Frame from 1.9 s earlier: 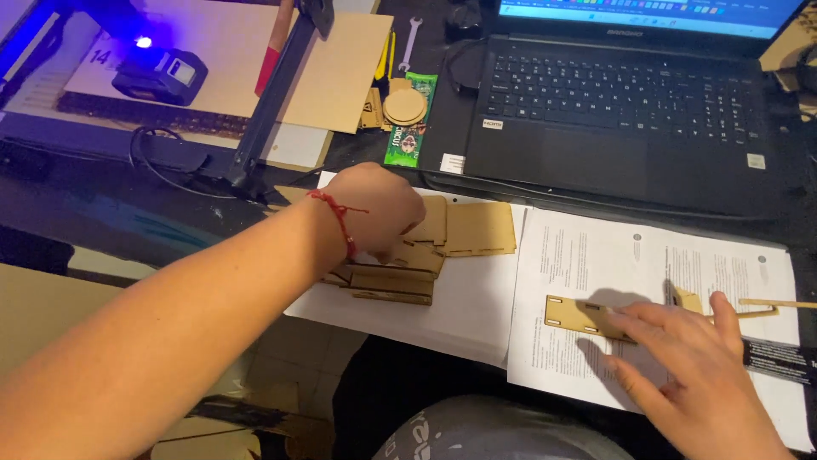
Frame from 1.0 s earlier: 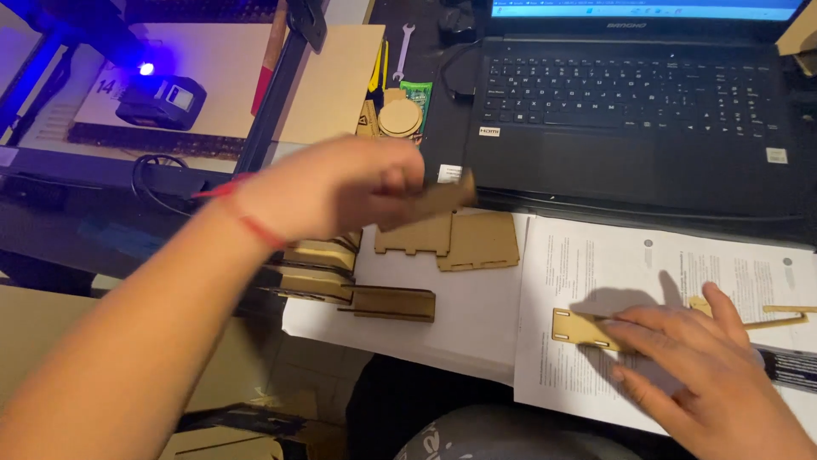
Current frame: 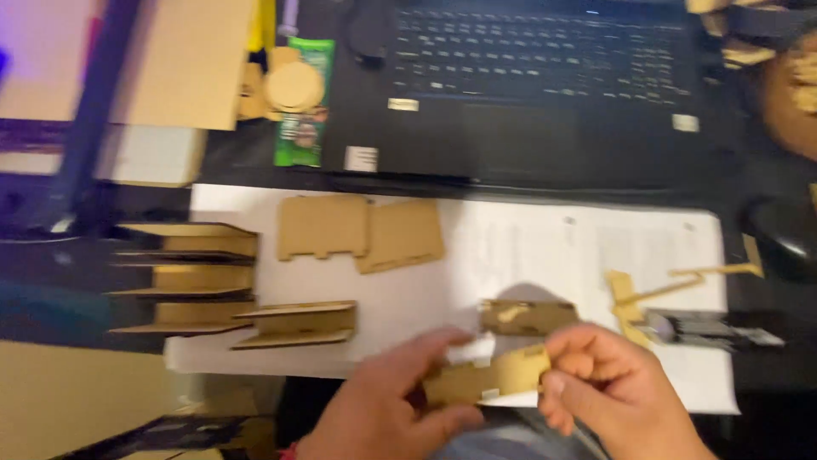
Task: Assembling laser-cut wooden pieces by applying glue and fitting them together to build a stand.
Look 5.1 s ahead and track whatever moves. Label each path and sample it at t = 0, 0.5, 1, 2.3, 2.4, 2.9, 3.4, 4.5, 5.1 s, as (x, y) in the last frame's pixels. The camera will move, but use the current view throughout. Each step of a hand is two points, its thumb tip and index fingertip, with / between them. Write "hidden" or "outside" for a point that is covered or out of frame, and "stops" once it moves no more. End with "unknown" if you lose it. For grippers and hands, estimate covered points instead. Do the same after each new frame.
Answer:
slotted rectangular wooden plate: (488, 377) (608, 381) (542, 336) (533, 277) stops
slotted rectangular wooden plate: (529, 317) (529, 317) (529, 317) (529, 317) (529, 317) (527, 326) (516, 324) (541, 352) (519, 337)
black glue tube: (705, 330) (705, 330) (702, 338) (746, 334) (735, 333) (592, 325) (577, 328) (618, 307) (619, 308)
left hand: (476, 417)/(472, 338) (581, 427)/(595, 369) (512, 330)/(510, 312) (486, 351)/(495, 318) (481, 353)/(492, 316) (482, 346)/(483, 314) (480, 343)/(482, 314) (547, 357)/(521, 326) (481, 341)/(487, 311)
right hand: (548, 380)/(543, 356) (669, 426)/(700, 371) (744, 378)/(740, 338) (772, 391)/(742, 315) (760, 387)/(726, 312) (606, 371)/(586, 310) (606, 374)/(574, 315) (713, 353)/(739, 337) (547, 313)/(551, 306)

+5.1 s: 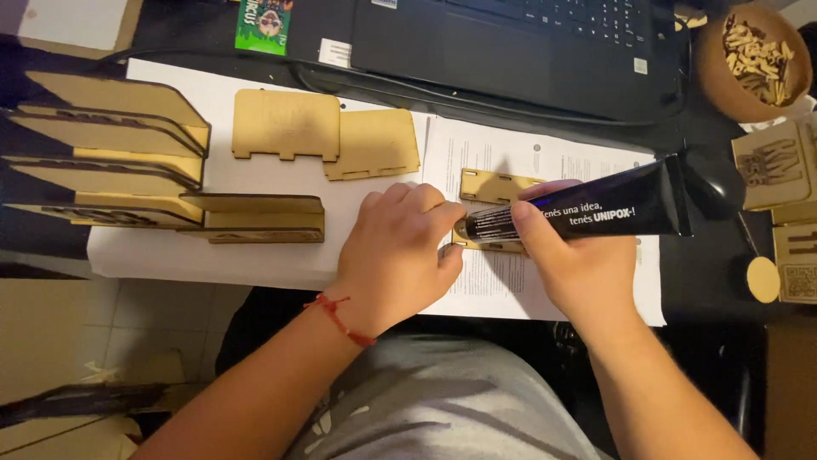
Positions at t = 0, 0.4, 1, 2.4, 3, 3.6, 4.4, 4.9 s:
black glue tube: (581, 211) (582, 211) (587, 210) (646, 217) (657, 224) (658, 222) (606, 205) (646, 209)
right hand: (523, 204)/(524, 202) (523, 209)/(524, 205) (537, 206)/(536, 207) (592, 209)/(588, 213) (605, 213)/(600, 218) (605, 213)/(602, 214) (543, 201)/(540, 203) (612, 196)/(596, 197)

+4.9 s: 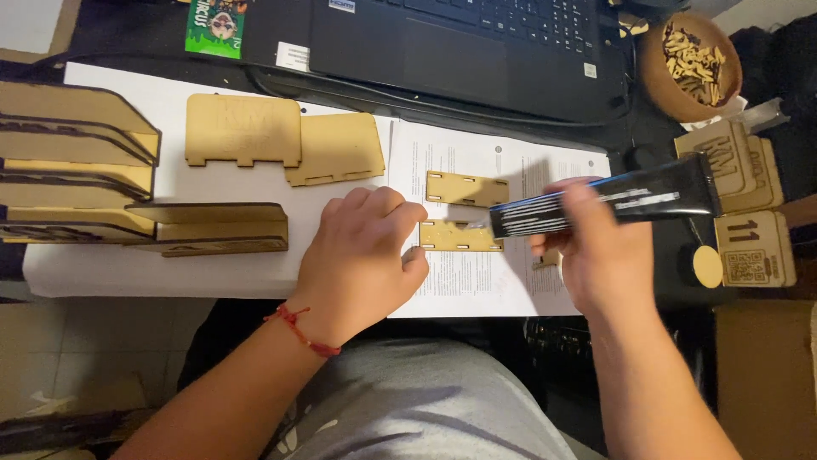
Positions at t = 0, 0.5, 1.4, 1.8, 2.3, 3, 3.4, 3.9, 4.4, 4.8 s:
black glue tube: (600, 204) (705, 208) (556, 276) (544, 278) (544, 307) (539, 301) (530, 290) (586, 279) (649, 258) (610, 249)
left hand: (411, 250)/(419, 223) (411, 251)/(419, 224) (418, 255)/(416, 230) stops
right hand: (569, 193)/(554, 194) (741, 202)/(670, 181) (543, 277)/(539, 252) (533, 280)/(529, 258) (514, 314)/(538, 282) (523, 295)/(520, 275) (530, 287)/(509, 283) (599, 296)/(598, 274) (701, 248)/(657, 244) (635, 246)/(615, 255)

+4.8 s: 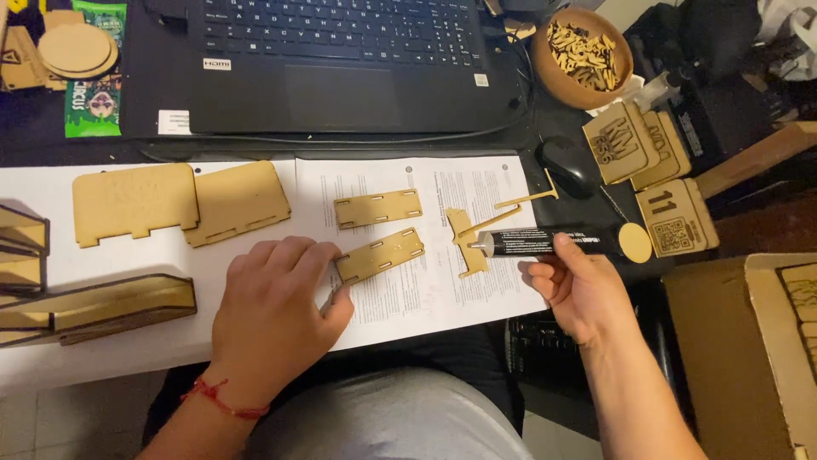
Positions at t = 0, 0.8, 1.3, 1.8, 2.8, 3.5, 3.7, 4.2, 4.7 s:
slotted rectangular wooden plate: (379, 256) (380, 255) (374, 254) (383, 274) outside outside outside outside outside
thin wooden stick: (489, 220) (489, 220) (485, 218) (517, 195) (474, 321) outside outside outside outside
left hand: (339, 290)/(333, 255) (340, 293)/(336, 257) (333, 296)/(326, 267) (335, 322)/(325, 286) outside/(334, 436) outside outside outside outside
right hand: (559, 235)/(545, 248) (546, 216)/(534, 198) (515, 214)/(502, 203) (515, 237)/(522, 199) (465, 372)/(479, 363) outside outside outside outside

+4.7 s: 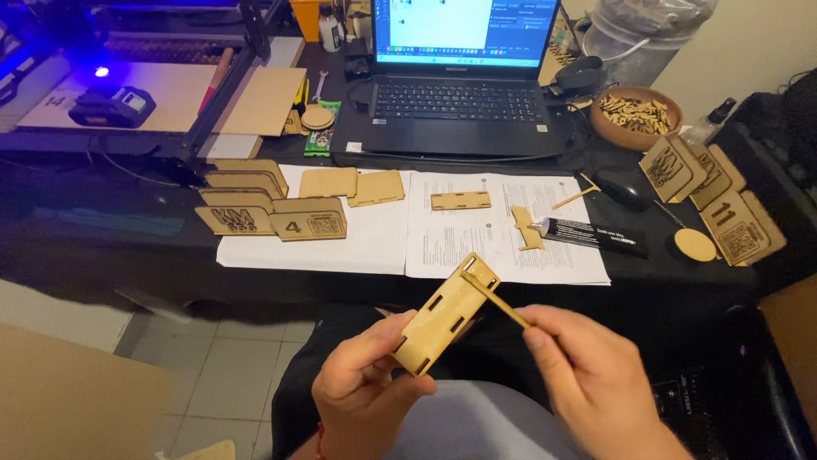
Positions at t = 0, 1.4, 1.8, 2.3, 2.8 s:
thin wooden stick: (499, 303) (468, 324) (496, 316) (476, 313) (488, 301)
right hand: (529, 339)/(516, 319) (504, 357)/(495, 334) (526, 350)/(517, 328) (509, 349)/(503, 327) (512, 344)/(508, 321)

